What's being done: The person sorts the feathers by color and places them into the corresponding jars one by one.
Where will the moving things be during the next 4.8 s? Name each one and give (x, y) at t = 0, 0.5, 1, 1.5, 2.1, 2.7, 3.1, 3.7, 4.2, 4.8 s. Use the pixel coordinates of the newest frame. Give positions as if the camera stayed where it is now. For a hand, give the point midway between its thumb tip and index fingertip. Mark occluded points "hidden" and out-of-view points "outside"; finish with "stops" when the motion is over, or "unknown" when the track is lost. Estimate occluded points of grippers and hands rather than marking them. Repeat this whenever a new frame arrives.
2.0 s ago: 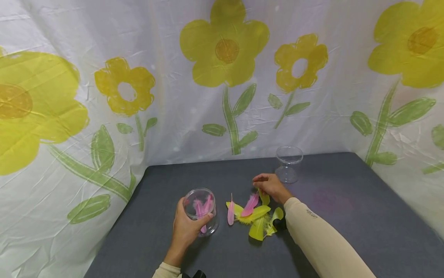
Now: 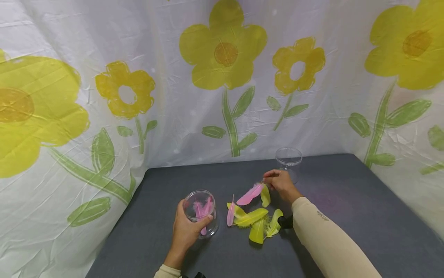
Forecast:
broad pink feather: (250, 195) (250, 182) (238, 174) (221, 182) (206, 197) (203, 207) (202, 208) hidden hidden hidden
right hand: (259, 178) (261, 165) (251, 156) (234, 161) (218, 175) (210, 186) (208, 191) (210, 185) (229, 164) (244, 163)

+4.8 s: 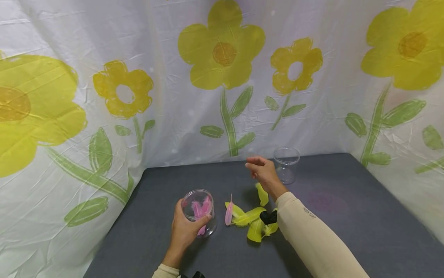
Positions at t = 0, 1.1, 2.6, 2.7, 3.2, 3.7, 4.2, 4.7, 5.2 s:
narrow pink feather: (229, 213) (229, 213) (237, 194) (237, 190) (227, 175) (212, 181) (203, 200) (201, 210) (205, 211)
right hand: (242, 162) (230, 188) (240, 175) (242, 171) (238, 156) (224, 162) (211, 179) (206, 191) (204, 192)

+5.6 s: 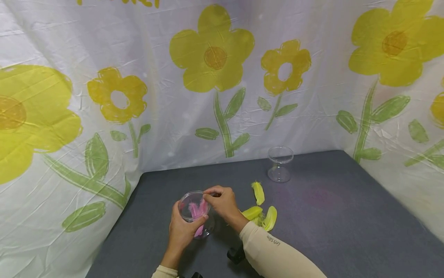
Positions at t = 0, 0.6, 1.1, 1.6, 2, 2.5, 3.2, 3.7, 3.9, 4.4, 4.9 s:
clear plastic jar: (196, 214) (197, 210) (200, 201) (205, 190) (210, 182) (212, 175) stops
clear plastic jar: (280, 164) (280, 164) (280, 164) (280, 164) (280, 164) (280, 164) (279, 164) (281, 166) (283, 170) (290, 183) (294, 195)
left hand: (190, 206) (191, 204) (195, 195) (199, 184) (203, 175) (205, 167) (206, 167) (204, 172) (200, 176) (203, 189) (217, 195)
right hand: (200, 194) (206, 189) (232, 177) (274, 165) (294, 160) (287, 162) (277, 155) (279, 157) (281, 162) (289, 175) (293, 187)

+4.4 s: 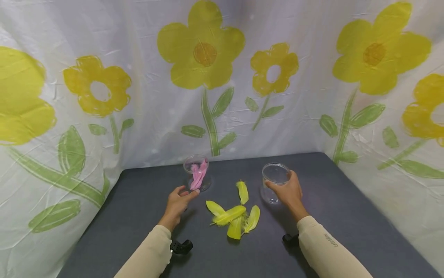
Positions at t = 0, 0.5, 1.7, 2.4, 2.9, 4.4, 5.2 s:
clear plastic jar: (274, 183) (278, 195) (280, 201) stops
yellow feather: (216, 208) (216, 208) (217, 209) (217, 197) (217, 190) (262, 178) (281, 194)
long yellow feather: (230, 215) (230, 215) (230, 215) (229, 205) (227, 198) hidden (229, 205)
left hand: (188, 188) (202, 195) (206, 199) (203, 188) (202, 180) (242, 166) (267, 181)
right hand: (273, 175) (277, 187) (279, 194) stops

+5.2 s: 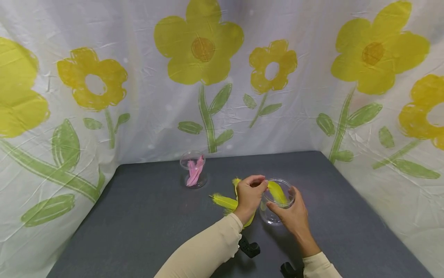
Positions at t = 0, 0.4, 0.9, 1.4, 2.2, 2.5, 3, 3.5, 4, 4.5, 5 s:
yellow feather: (277, 192) (274, 193) (264, 202) stops
long yellow feather: (225, 202) (225, 202) (225, 202) (225, 202) (225, 202) (225, 202) (224, 203) (226, 202) (225, 197) (230, 188) (246, 177)
left hand: (263, 179) (264, 179) (260, 177) (227, 171) (203, 185) (202, 188) (205, 191) (206, 193) (205, 191) (209, 181) (224, 169)

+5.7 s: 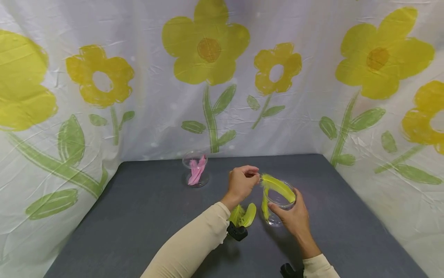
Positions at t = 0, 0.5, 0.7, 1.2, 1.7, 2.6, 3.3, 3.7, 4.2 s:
long yellow feather: (279, 187) (278, 189) (280, 192) (273, 198) (271, 211) stops
left hand: (255, 172) (257, 173) (262, 178) (270, 183) (257, 177) (234, 187) (237, 197) (237, 199) (232, 188)

